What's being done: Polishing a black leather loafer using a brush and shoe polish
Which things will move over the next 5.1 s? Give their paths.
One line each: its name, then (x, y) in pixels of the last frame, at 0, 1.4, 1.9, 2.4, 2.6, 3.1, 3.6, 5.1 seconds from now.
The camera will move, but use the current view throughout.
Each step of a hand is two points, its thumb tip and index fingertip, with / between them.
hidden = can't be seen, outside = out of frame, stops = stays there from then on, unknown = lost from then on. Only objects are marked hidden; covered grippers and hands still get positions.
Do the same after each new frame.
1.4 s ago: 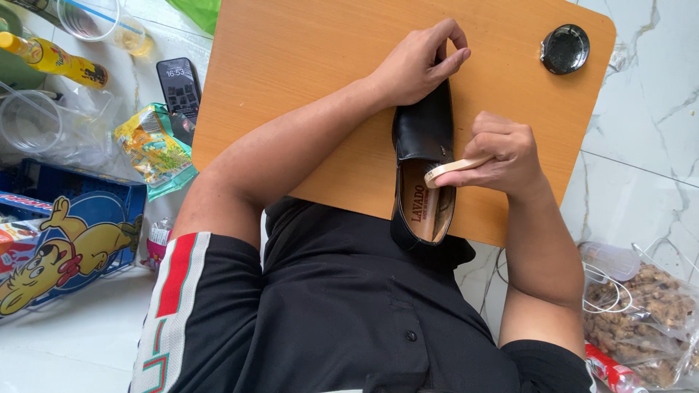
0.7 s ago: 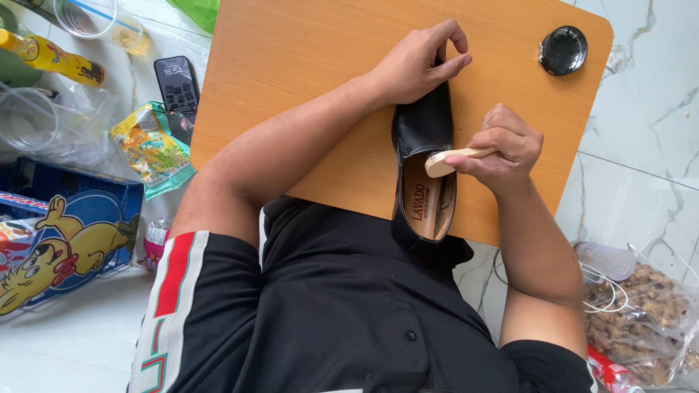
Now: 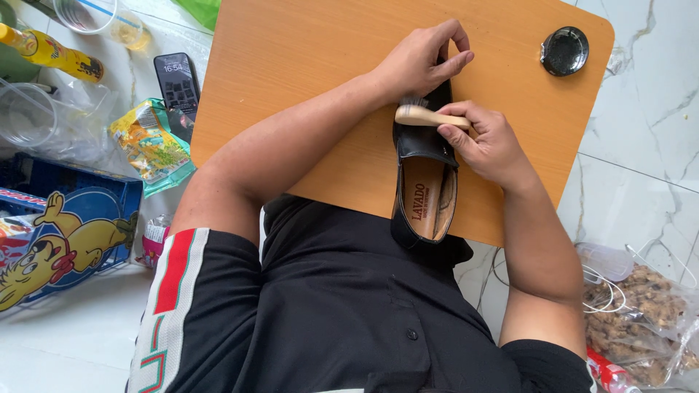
small wooden shoe brush: (428, 117) (462, 141) (469, 111) (460, 138) (460, 141) (464, 119) (464, 120) (450, 141)
right hand: (442, 130)/(440, 116) (472, 123)/(464, 133) (490, 93)/(479, 112) (472, 116)/(478, 138) (475, 120)/(484, 142) (483, 104)/(484, 132) (485, 100)/(488, 132) (463, 124)/(468, 148)

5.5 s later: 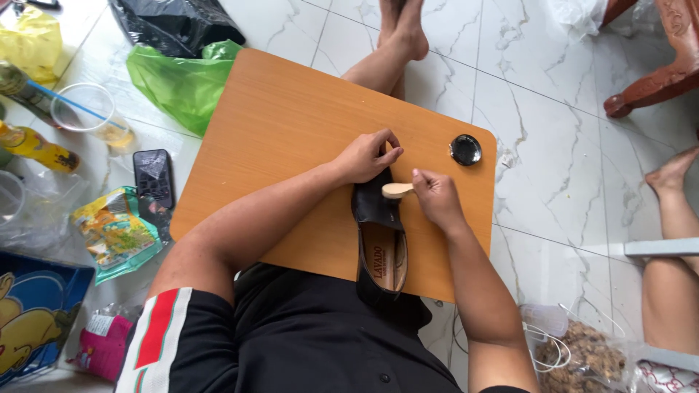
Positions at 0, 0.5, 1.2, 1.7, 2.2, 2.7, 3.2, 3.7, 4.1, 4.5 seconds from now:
small wooden shoe brush: (401, 190) (399, 193) (390, 186) (401, 184) (407, 205) (403, 214) (406, 195) (399, 219) (403, 219) (398, 204)
right hand: (416, 174)/(420, 199) (412, 178)/(422, 202) (392, 201)/(395, 189) (401, 187)/(404, 182) (408, 198)/(412, 203) (404, 212)/(408, 208) (402, 192)/(415, 195) (403, 225)/(407, 215) (407, 229)/(413, 215) (397, 216)/(406, 209)

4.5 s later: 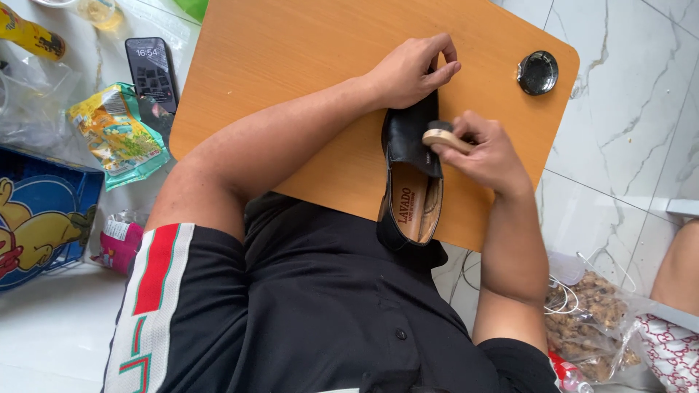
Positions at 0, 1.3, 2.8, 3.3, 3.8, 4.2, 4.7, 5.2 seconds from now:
small wooden shoe brush: (446, 138) (459, 123) (449, 139) (443, 137) (483, 98) (450, 148) (478, 101) (438, 149)
right hand: (440, 152)/(454, 146) (456, 136)/(472, 134) (457, 157)/(455, 148) (443, 153)/(458, 158) (481, 100)/(486, 125) (456, 155)/(461, 162) (469, 114)/(475, 122) (438, 163)/(447, 161)

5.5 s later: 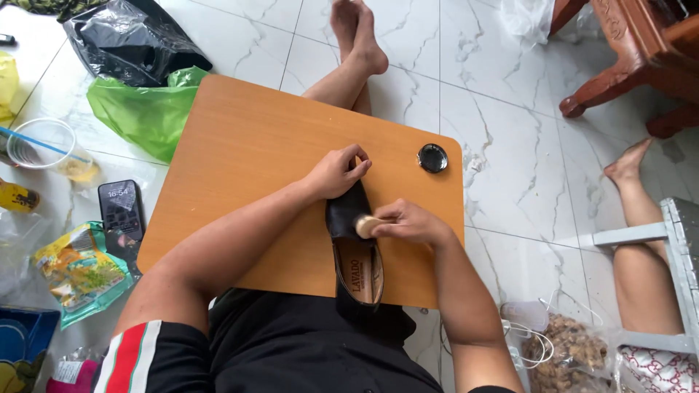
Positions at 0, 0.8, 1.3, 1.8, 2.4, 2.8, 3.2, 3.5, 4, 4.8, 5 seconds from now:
small wooden shoe brush: (372, 225) (380, 207) (382, 193) (378, 204) (378, 201) (379, 211) (371, 220) (372, 215) (370, 224) (376, 218) (373, 218)
right hand: (369, 236)/(379, 236) (379, 216)/(384, 221) (378, 201)/(384, 206) (373, 208)/(377, 216) (374, 209)/(375, 207) (380, 226)/(381, 222) (378, 231)/(369, 227) (374, 228)/(368, 220) (375, 238)/(377, 233) (377, 231)/(382, 227) (374, 231)/(374, 225)

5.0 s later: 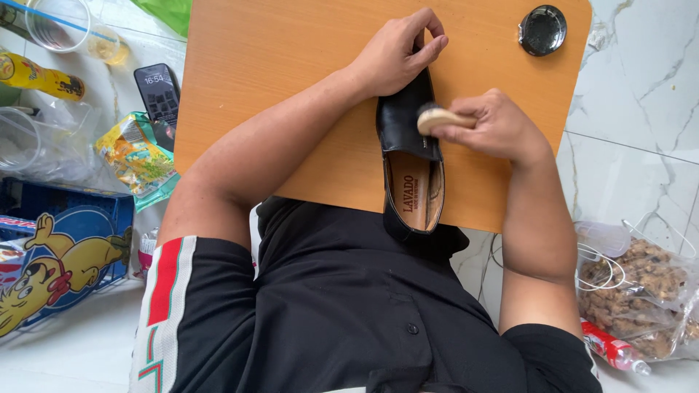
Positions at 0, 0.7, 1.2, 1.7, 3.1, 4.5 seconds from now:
small wooden shoe brush: (442, 119) (449, 118) (454, 102) (454, 101) (440, 144) (443, 138)
left hand: (441, 44)/(434, 40) (440, 40)/(438, 33) (451, 39)/(445, 35) (452, 37)/(446, 33) stops
right hand: (440, 137)/(441, 129) (446, 140)/(458, 133) (454, 122)/(461, 122) (470, 82)/(469, 117) (444, 119)/(473, 148) (453, 109)/(476, 139)

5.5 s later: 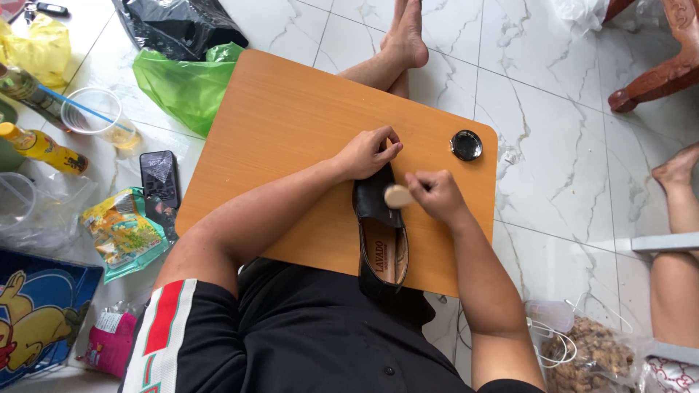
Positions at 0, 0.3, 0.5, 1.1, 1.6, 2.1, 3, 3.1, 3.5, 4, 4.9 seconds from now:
small wooden shoe brush: (402, 195) (394, 209) (403, 195) (393, 194) (396, 208) (400, 212) (396, 210) (401, 205) (396, 210) (401, 210) (395, 207)
right hand: (407, 179)/(423, 198) (399, 190)/(419, 213) (408, 180)/(425, 200) (401, 184)/(416, 202) (400, 190)/(418, 212) (400, 195)/(422, 214) (399, 193)/(419, 212) (404, 190)/(421, 207) (399, 190)/(417, 211) stops

